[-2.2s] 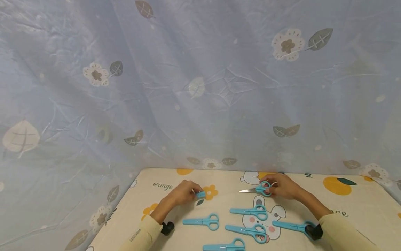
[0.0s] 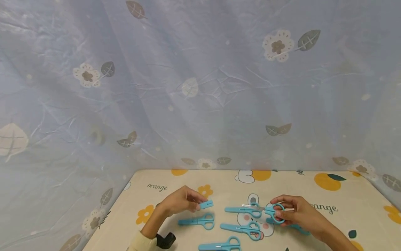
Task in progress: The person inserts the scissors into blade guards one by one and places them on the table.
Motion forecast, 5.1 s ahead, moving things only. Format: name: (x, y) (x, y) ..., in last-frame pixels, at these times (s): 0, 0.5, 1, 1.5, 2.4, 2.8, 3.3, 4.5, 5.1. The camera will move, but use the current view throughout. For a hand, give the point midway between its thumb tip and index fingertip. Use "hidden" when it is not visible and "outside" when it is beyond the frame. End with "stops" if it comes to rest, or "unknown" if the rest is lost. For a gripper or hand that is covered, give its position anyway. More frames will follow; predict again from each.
light blue scissors: (266, 210) (266, 211) (265, 211) (264, 214) (263, 217) (262, 216) (256, 213) (251, 214) (249, 215)
light blue blade guard: (205, 205) (207, 207) (206, 207) (205, 208) (207, 207) (213, 209) (219, 210) (225, 213) (229, 215)
left hand: (202, 204) (203, 206) (203, 206) (202, 206) (203, 207) (209, 208) (215, 209) (221, 212) (225, 214)
right hand: (272, 207) (270, 208) (270, 208) (268, 210) (268, 211) (265, 212) (261, 210) (255, 209) (252, 210)

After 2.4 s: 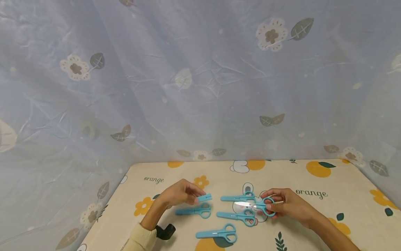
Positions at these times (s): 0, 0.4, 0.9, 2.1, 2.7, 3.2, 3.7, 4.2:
light blue scissors: (257, 205) (256, 204) (251, 202) (245, 203) (243, 204) (243, 204) (242, 207) (242, 209)
light blue blade guard: (203, 198) (209, 199) (215, 201) (220, 203) (225, 205) (226, 206) (227, 208) (227, 209)
left hand: (200, 198) (205, 198) (211, 200) (217, 202) (221, 204) (222, 205) stops
right hand: (261, 200) (259, 200) (255, 199) (249, 198) (247, 199) (245, 200) stops

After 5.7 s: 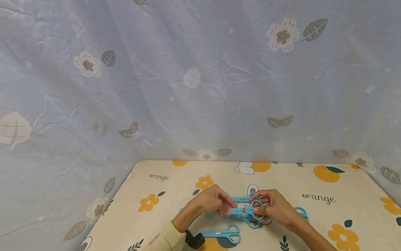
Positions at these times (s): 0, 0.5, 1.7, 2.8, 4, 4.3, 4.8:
light blue scissors: (247, 211) (247, 212) (242, 201) (230, 189) (226, 185) stops
light blue blade guard: (235, 211) (236, 211) (235, 201) (223, 188) (218, 184) stops
left hand: (232, 209) (233, 209) (230, 200) (217, 186) (212, 184) stops
right hand: (249, 205) (248, 206) (241, 195) (233, 183) (231, 181) stops

